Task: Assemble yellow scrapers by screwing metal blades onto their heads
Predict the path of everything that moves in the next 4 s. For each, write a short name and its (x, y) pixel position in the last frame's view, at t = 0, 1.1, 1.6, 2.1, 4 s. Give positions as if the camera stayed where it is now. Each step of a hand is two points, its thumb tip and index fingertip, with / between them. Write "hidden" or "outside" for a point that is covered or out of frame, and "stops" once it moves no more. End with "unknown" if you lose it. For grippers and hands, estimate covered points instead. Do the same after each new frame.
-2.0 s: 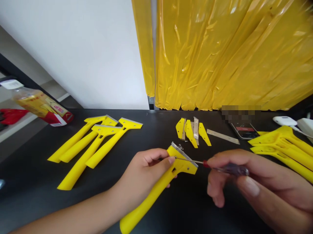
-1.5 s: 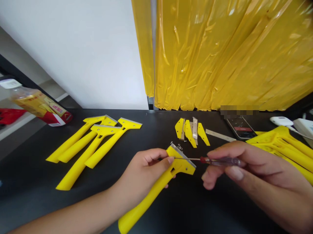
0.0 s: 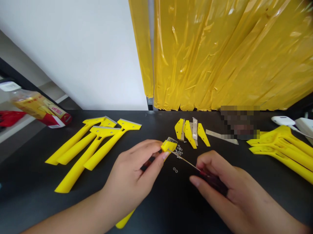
yellow scraper with blade: (148, 175) (146, 180) (146, 180) (147, 179) (123, 155)
small red-handled screwdriver: (201, 172) (197, 164) (194, 161) (195, 165) (279, 168)
left hand: (164, 155)/(166, 155) (163, 152)/(164, 152) (161, 149)/(162, 150) (160, 151)/(163, 151) (191, 191)/(191, 155)
right hand: (197, 178)/(201, 184) (200, 171)/(199, 176) (195, 166)/(195, 172) (197, 161)/(203, 183) (230, 159)/(240, 171)

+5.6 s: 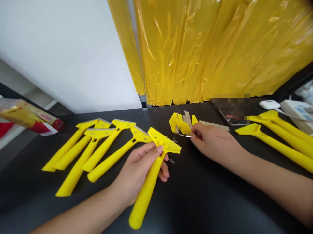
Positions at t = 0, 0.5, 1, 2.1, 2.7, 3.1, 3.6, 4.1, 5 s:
small red-handled screwdriver: (193, 137) (194, 148) (196, 166) (222, 136) (226, 118) (210, 127) (211, 126) (185, 146) (184, 158)
yellow scraper handle: (151, 179) (155, 172) (154, 173) (152, 179) (149, 180) (150, 178) (150, 180) (157, 192) (158, 198)
yellow clamp plate: (183, 127) (177, 133) (168, 142) (212, 153) stops
metal scraper blade: (214, 125) (214, 125) (214, 125) (214, 125) (214, 125) (210, 127) (215, 131) (185, 161) (185, 166)
left hand: (164, 146)/(168, 160) (163, 148)/(165, 155) (165, 146)/(166, 157) (168, 147)/(166, 160) (167, 146)/(166, 160) (167, 145)/(166, 159) (169, 147)/(167, 160) (179, 162)/(180, 170) (184, 168)/(181, 182)

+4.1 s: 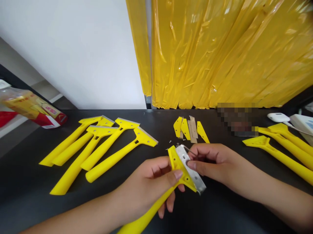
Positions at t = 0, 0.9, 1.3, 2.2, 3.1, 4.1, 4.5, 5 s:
small red-handled screwdriver: (192, 153) (190, 165) (194, 158) hidden (197, 164) (199, 157) (200, 157) (195, 167)
yellow scraper handle: (159, 200) (160, 207) (156, 209) (150, 195) (160, 203) (155, 202) stops
yellow clamp plate: (218, 162) (218, 162) (218, 162) hidden (178, 167) (176, 164) (174, 162) (173, 161)
metal scraper blade: (191, 169) (190, 174) (187, 179) (176, 161) (181, 162) (180, 157) (178, 156) (177, 153)
left hand: (185, 170)/(184, 178) (189, 177)/(185, 192) (185, 176)/(184, 188) (176, 158)/(174, 170) (176, 163)/(179, 176) (180, 165)/(178, 169) (179, 164)/(174, 170) (181, 165)/(179, 169)
right hand: (185, 162)/(192, 170) (185, 170)/(198, 177) (185, 164)/(195, 178) unknown

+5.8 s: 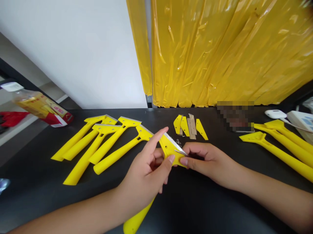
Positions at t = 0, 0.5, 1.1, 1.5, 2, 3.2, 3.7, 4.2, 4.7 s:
small red-handled screwdriver: (191, 156) (194, 154) (201, 154) (207, 159) (198, 158) (201, 176) (196, 165) (192, 159) (210, 144)
yellow scraper handle: (155, 184) (156, 182) (152, 181) (154, 183) (157, 184) (173, 224) (150, 174) (148, 170) (155, 181)
yellow clamp plate: (172, 152) (172, 151) (172, 148) (175, 152) (176, 153) (205, 206) (166, 142) (161, 138) (169, 147)
metal scraper blade: (176, 144) (175, 144) (176, 142) (179, 145) (180, 146) (215, 205) (167, 135) (162, 131) (170, 139)
left hand: (174, 154)/(163, 129) (174, 151)/(163, 127) (167, 143)/(158, 126) (173, 149)/(158, 123) (179, 155)/(178, 148) (209, 215)/(209, 228) (168, 142)/(174, 159) (163, 138)/(166, 152) (169, 146)/(174, 167)
right hand: (179, 161)/(188, 168) (182, 156)/(187, 165) (187, 161)/(183, 163) (190, 167)/(188, 170) (181, 166)/(189, 170) (184, 196)/(202, 190) (195, 142)/(182, 141) (189, 152)/(183, 153) (185, 151)/(190, 156)

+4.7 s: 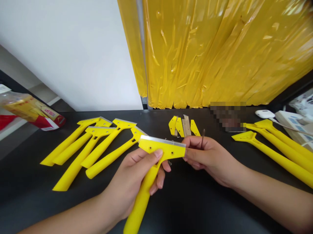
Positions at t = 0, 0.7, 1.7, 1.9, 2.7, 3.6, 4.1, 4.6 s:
small red-handled screwdriver: (202, 144) (198, 147) (198, 147) (196, 147) (185, 138) (182, 160) (191, 159) (202, 164)
yellow scraper handle: (147, 183) (148, 187) (147, 186) (146, 187) (139, 173) (141, 176) (142, 181) (146, 190)
yellow clamp plate: (162, 149) (164, 153) (164, 151) (163, 152) (149, 138) (152, 140) (154, 144) (160, 152)
metal scraper blade: (163, 141) (166, 144) (166, 143) (165, 144) (149, 132) (152, 135) (155, 138) (161, 145)
left hand: (161, 148)/(167, 168) (168, 152)/(168, 167) (169, 153)/(169, 164) (170, 153)/(171, 165) (156, 141)/(154, 153) (158, 143)/(155, 156) (161, 146)/(159, 159) (167, 154)/(164, 169)
right hand: (178, 152)/(183, 157) (181, 157)/(184, 161) (179, 159)/(182, 162) (176, 157)/(181, 163) (188, 143)/(188, 146) (180, 156)/(175, 157) (185, 159)/(182, 160) (181, 160)/(178, 162)

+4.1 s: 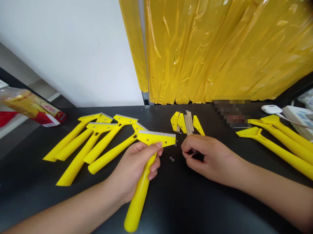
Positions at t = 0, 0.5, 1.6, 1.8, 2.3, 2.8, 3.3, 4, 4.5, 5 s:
small red-handled screwdriver: (195, 155) (206, 160) (199, 168) (200, 173) (197, 164) (200, 137) (209, 140) (203, 141) (204, 148) (200, 149)
yellow scraper handle: (144, 177) (148, 186) (150, 187) (150, 187) (150, 188) (146, 178) (147, 177) (147, 177) (148, 181) (147, 182)
yellow clamp plate: (156, 140) (162, 148) (164, 150) (164, 149) (164, 150) (159, 141) (159, 141) (160, 142) (163, 144) (163, 145)
metal scraper blade: (157, 134) (163, 141) (164, 142) (164, 142) (165, 143) (160, 135) (160, 134) (161, 135) (165, 138) (165, 138)
left hand: (164, 142)/(161, 155) (170, 150)/(167, 165) (172, 151)/(168, 166) (173, 152)/(170, 167) (173, 153)/(169, 168) (165, 142)/(164, 156) (165, 142)/(163, 155) (165, 143)/(163, 156) (170, 147)/(165, 161) (170, 147)/(166, 162)
right hand: (188, 155)/(185, 156) (184, 156)/(181, 158) (183, 160)/(178, 161) (183, 160)/(178, 163) (183, 162)/(176, 161) (189, 137)/(186, 139) (200, 129)/(195, 132) (202, 141)/(203, 135) (200, 151)/(202, 152) (199, 153)/(197, 154)

